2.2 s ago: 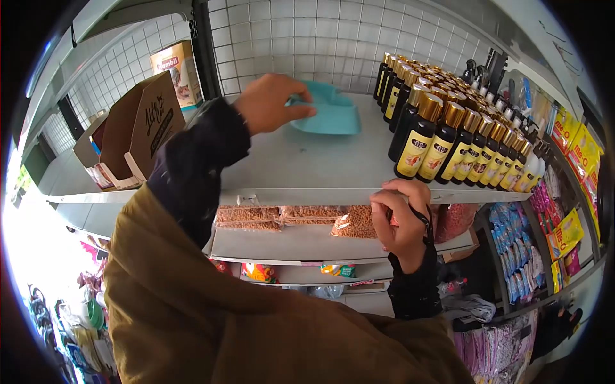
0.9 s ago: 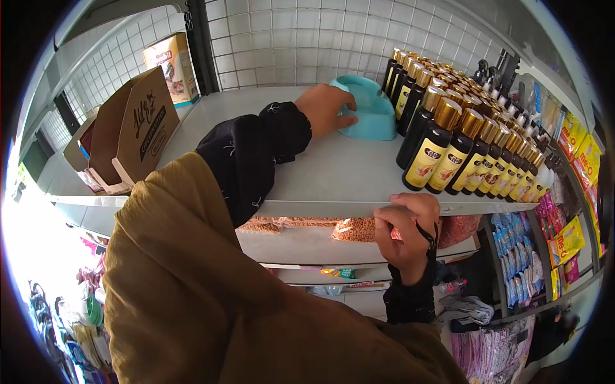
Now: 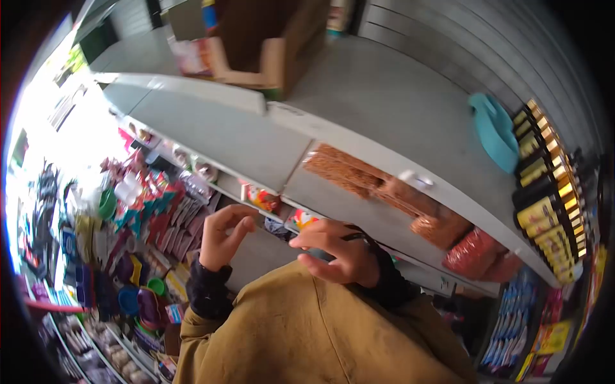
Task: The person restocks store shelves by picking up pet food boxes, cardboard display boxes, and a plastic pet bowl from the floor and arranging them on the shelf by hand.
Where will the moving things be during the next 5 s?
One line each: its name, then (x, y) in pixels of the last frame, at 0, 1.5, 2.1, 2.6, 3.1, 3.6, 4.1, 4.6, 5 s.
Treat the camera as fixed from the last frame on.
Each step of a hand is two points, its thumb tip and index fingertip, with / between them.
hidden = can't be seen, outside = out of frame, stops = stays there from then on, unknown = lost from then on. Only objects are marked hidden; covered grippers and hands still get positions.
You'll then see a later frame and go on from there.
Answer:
purple double pet bowl: hidden (146, 305) (146, 305) (146, 305) (150, 305) (154, 304) (160, 296) (169, 295) (159, 312)
left hand: (250, 219)/(254, 214) (172, 300)/(171, 301) (171, 310)/(172, 310) (154, 310)/(157, 312) (149, 313)/(158, 307) (150, 310)/(157, 305) (177, 277)/(180, 274) (176, 290)/(183, 285) (159, 305)/(165, 294)
right hand: (303, 256)/(298, 240) (134, 250)/(127, 251) (153, 286)/(147, 288) (143, 287)/(140, 283) (142, 297)/(133, 291) (144, 296)/(138, 291) (184, 254)/(183, 249) (183, 263)/(183, 259) (193, 258)/(195, 257)

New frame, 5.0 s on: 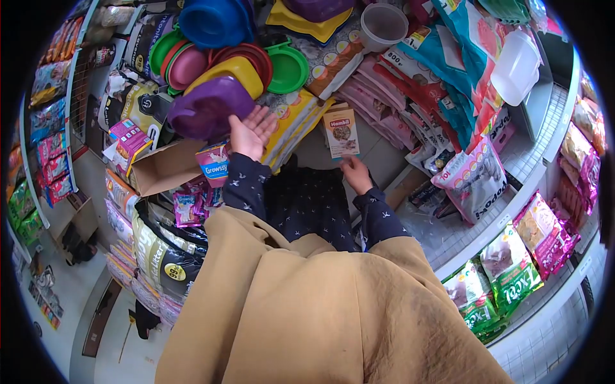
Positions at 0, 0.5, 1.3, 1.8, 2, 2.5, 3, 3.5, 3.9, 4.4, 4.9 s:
yellow Hambil pet food box: (341, 132) (341, 132) (339, 133) (374, 174) (432, 221) outside outside outside outside outside hidden
left hand: (227, 111)/(259, 107) (225, 107)/(278, 110) (330, 125)/(332, 133) (366, 186)/(354, 168) (402, 247)/(404, 207) outside outside outside outside outside unknown
right hand: (341, 162)/(342, 157) (354, 161)/(355, 155) (344, 147)/(356, 133) (377, 193)/(394, 179) (424, 252)/(450, 235) outside outside unknown

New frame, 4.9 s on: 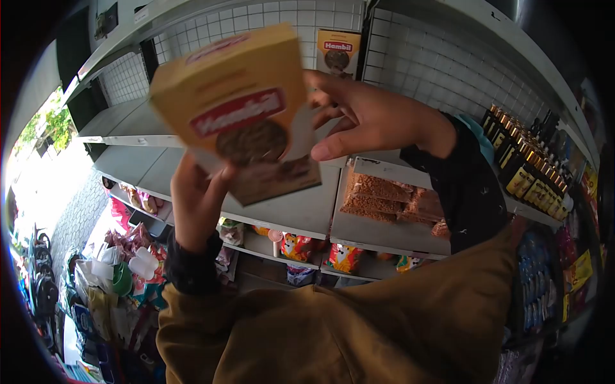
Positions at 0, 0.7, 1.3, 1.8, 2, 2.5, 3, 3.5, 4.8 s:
teal plastic pet bowl: (478, 137) (478, 137) (478, 137) (478, 137) (478, 137) (465, 130) (419, 108) (381, 113) (385, 107)
yellow Hambil pet food box: (245, 120) (332, 59) (336, 66) stops
left hand: (229, 168)/(221, 148) (311, 112)/(294, 88) (315, 109)/(305, 97) (315, 110)/(307, 104) (318, 112)/(310, 104) (319, 116)/(309, 105) (315, 115)/(310, 107) (317, 115)/(310, 107) (342, 76)/(332, 41)
right hand: (315, 143)/(284, 97) (342, 65)/(346, 52) (343, 69)/(349, 60) (425, 106)/(435, 96) (463, 128)/(477, 123) (461, 136)/(470, 130) (409, 102)/(428, 101) (357, 105)/(379, 104) (361, 77)/(369, 55)

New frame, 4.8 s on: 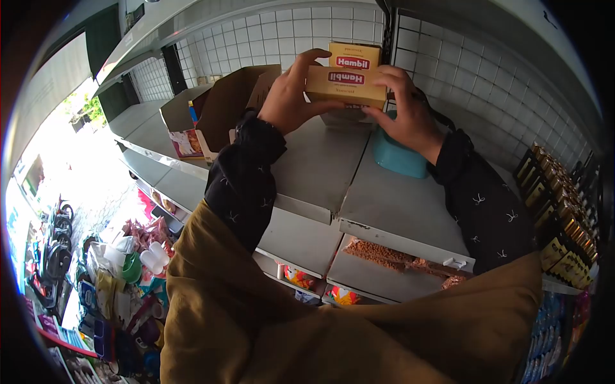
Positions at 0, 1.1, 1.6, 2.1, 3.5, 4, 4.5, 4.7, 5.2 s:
left hand: (341, 106)/(328, 59) (328, 98)/(314, 60) (326, 66)/(315, 43) (336, 108)/(318, 68) (336, 139)/(349, 108) (334, 137)/(345, 106) (193, 157)/(187, 135) (124, 208)/(119, 202) (188, 363)/(188, 367)
right hand: (369, 107)/(376, 78) (378, 103)/(375, 61) (354, 78)/(351, 47) (359, 71)/(362, 46) (348, 72)/(333, 39) (344, 68)/(339, 35) (211, 88)/(213, 68) (105, 170)/(108, 152) (164, 324)/(162, 322)

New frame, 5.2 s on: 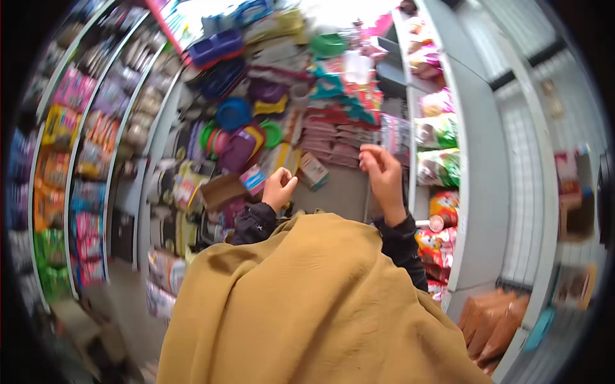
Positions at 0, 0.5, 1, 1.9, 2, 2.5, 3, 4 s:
yellow Hambil pet food box: (313, 170) (313, 170) (313, 170) (311, 165) (310, 164) (325, 174) (367, 131) (542, 289)
left hand: (294, 178)/(287, 181) (274, 210)/(271, 208) (291, 217)/(289, 217) (311, 177)/(303, 181) (311, 171)/(304, 177) (325, 181)/(319, 181) (357, 145)/(347, 133) (495, 262)/(528, 235)
right hand: (365, 156)/(362, 149) (305, 188)/(302, 182) (322, 193)/(321, 187) (318, 172)/(323, 162) (316, 171)/(320, 160) (333, 178)/(333, 174) (377, 148)/(381, 137) (498, 325)/(533, 316)

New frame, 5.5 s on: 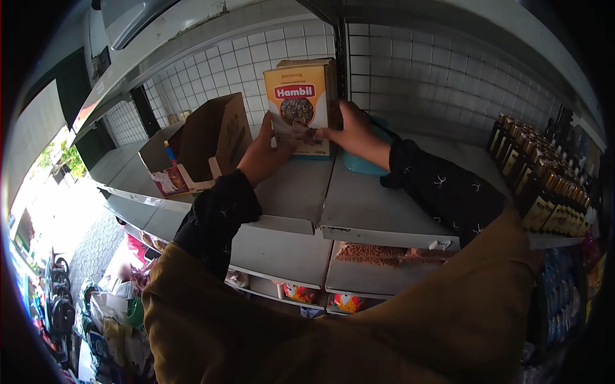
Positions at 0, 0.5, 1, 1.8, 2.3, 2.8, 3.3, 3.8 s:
left hand: (293, 146)/(268, 113) (301, 146)/(260, 102) (293, 156)/(271, 102) (302, 166)/(301, 129) (306, 168)/(300, 134) stops
right hand: (317, 132)/(330, 107) (317, 130)/(332, 103) (350, 69)/(347, 51) (317, 56)/(315, 58) (321, 55)/(317, 60) (335, 59)/(326, 72) (335, 65)/(324, 77) (334, 68)/(323, 83)

